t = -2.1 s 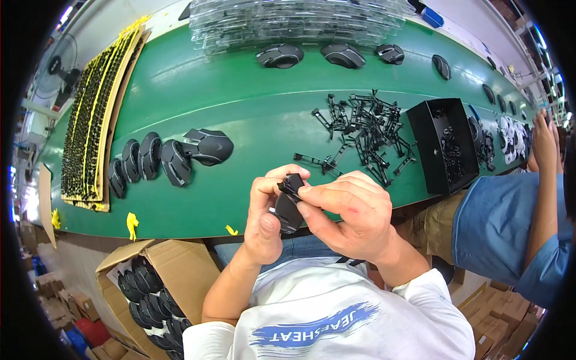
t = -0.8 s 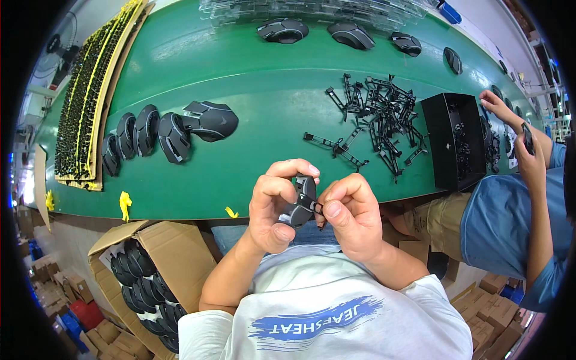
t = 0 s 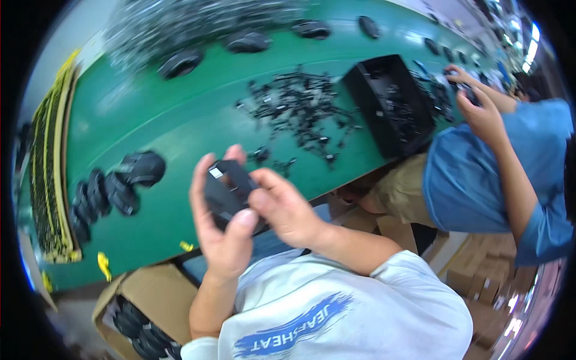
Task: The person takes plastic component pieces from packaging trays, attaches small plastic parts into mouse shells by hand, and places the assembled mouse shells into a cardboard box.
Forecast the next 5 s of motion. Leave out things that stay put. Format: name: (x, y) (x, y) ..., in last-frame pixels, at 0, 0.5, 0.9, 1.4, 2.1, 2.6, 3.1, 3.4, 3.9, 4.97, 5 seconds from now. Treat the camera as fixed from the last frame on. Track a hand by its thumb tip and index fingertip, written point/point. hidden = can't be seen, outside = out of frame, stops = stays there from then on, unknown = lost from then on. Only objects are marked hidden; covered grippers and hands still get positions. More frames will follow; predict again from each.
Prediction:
black mouse shell: (229, 192) (226, 181) (228, 195) (239, 197) (259, 191) (226, 201) (221, 200) (218, 213) (222, 216) (248, 215) (244, 219)
small black plastic button: hidden hidden hidden hidden (325, 163) (235, 194) (218, 206) (216, 202) (218, 213) hidden hidden
left hand: (247, 214)/(207, 154) (234, 200)/(204, 152) (195, 179)/(241, 154) (202, 183)/(240, 161) (212, 175)/(258, 150) (191, 200)/(216, 166) (190, 207)/(214, 167) (186, 231)/(205, 175) (194, 241)/(207, 180) (247, 247)/(226, 195) (245, 257)/(223, 202)
right hand: (255, 192)/(239, 186) (247, 207)/(240, 182) (393, 102)/(396, 94) (384, 104)/(384, 98) (325, 168)/(329, 151) (242, 209)/(236, 179) (227, 206)/(222, 194) (223, 202)/(223, 193) (223, 217)/(225, 197) (234, 207)/(229, 169) (234, 208)/(229, 173)

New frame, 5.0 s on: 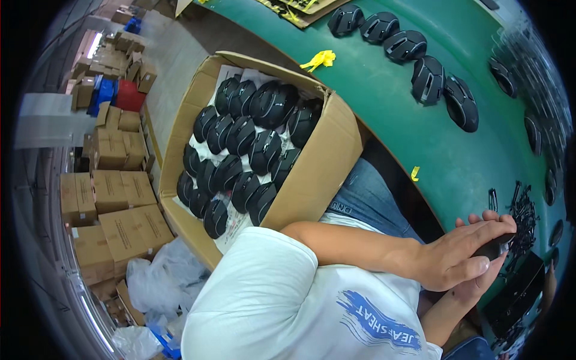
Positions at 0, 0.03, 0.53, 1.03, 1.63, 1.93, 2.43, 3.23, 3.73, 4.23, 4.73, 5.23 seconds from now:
black mouse shell: (492, 247) (492, 246) (291, 213) (239, 216) hidden hidden hidden hidden hidden hidden hidden hidden
black mouse shell: (504, 78) (504, 78) (504, 78) (504, 78) (504, 78) (489, 66) (493, 94) (489, 165) (482, 192) (473, 157) (502, 212) (491, 222)
long black plastic strip: (486, 200) (486, 200) (486, 200) (486, 200) (486, 200) (486, 200) (489, 199) (500, 198) (482, 205) (459, 213) (483, 238) (474, 228)
left hand: (489, 262)/(509, 229) (488, 266)/(510, 232) (284, 249)/(286, 175) (246, 227)/(233, 202) (480, 65)/(484, 40) (485, 68)/(483, 46) (477, 174)/(515, 192) (499, 151)/(504, 144) (485, 156)/(497, 165) (454, 114)/(476, 120) (482, 206)/(510, 187) (487, 230)/(508, 200)
right hand: (495, 233)/(501, 209) (496, 234)/(500, 211) (387, 244)/(392, 164) (424, 221)/(425, 198) (482, 225)/(498, 215) (486, 222)/(500, 216) (498, 212)/(503, 216) (505, 223)/(514, 205) (478, 225)/(486, 222) (473, 233)/(483, 231) (486, 263)/(495, 250) (477, 253)/(484, 244)

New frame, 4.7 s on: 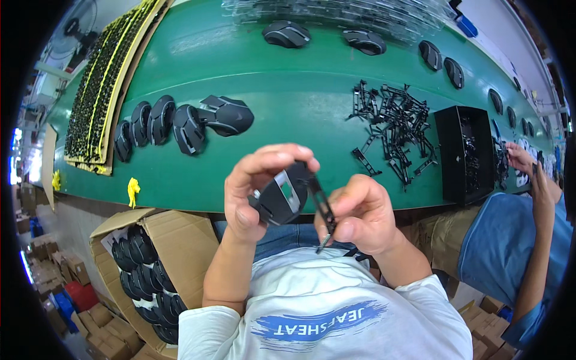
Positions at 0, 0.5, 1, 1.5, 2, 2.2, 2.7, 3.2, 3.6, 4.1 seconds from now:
black mouse shell: (283, 193) (296, 202) (303, 203) (306, 210) (305, 207) (309, 206) (316, 191) (341, 178) (324, 180) (328, 182)
long black plastic strip: (322, 205) (315, 199) (334, 193) (325, 203) (318, 197) (321, 194) (316, 179) hidden hidden hidden
left hand: (233, 232)/(282, 152) (274, 232)/(302, 157) (275, 217)/(306, 156) (289, 230)/(313, 164) (285, 217)/(309, 161) (286, 217)/(313, 162) (283, 181)/(309, 144) (327, 197)/(299, 134) (283, 161)/(319, 142) (288, 164)/(327, 147)
right hand: (338, 231)/(335, 211) (328, 223)/(329, 208) (345, 218)/(342, 205) (337, 225)/(336, 215) (330, 223)/(331, 214) (325, 219)/(328, 210) (331, 200)/(321, 177) (330, 199)/(338, 177) (466, 132)/(466, 124) (476, 133)/(478, 134)

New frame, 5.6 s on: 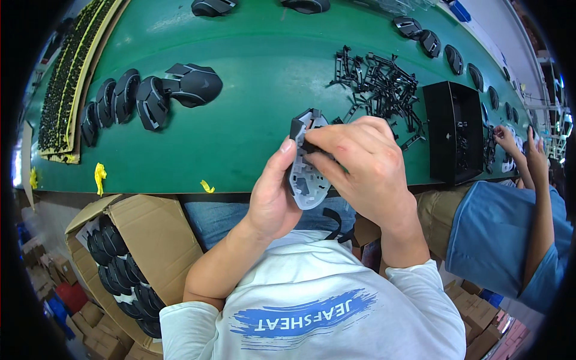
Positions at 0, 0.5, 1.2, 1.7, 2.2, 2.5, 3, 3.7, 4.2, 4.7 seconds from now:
black mouse shell: (308, 160) (316, 168) (324, 179) (307, 179) (284, 189) (267, 208) (154, 324) (196, 316) hidden hidden
left hand: (286, 142)/(317, 127) (292, 149)/(320, 136) (316, 172)/(322, 139) (296, 177)/(299, 135) (254, 176)/(281, 138) (224, 196)/(250, 154) (167, 330)/(141, 305) (199, 314)/(183, 311) (169, 317)/(147, 313) (227, 191)/(251, 156)
right hand: (318, 158)/(318, 142) (322, 163)/(321, 151) (320, 168)/(321, 129) (295, 174)/(293, 131) (274, 179)/(263, 119) (252, 198)/(234, 131) (171, 286)/(137, 239) (181, 231)/(170, 219) (217, 229)/(204, 216) (323, 209)/(321, 193)

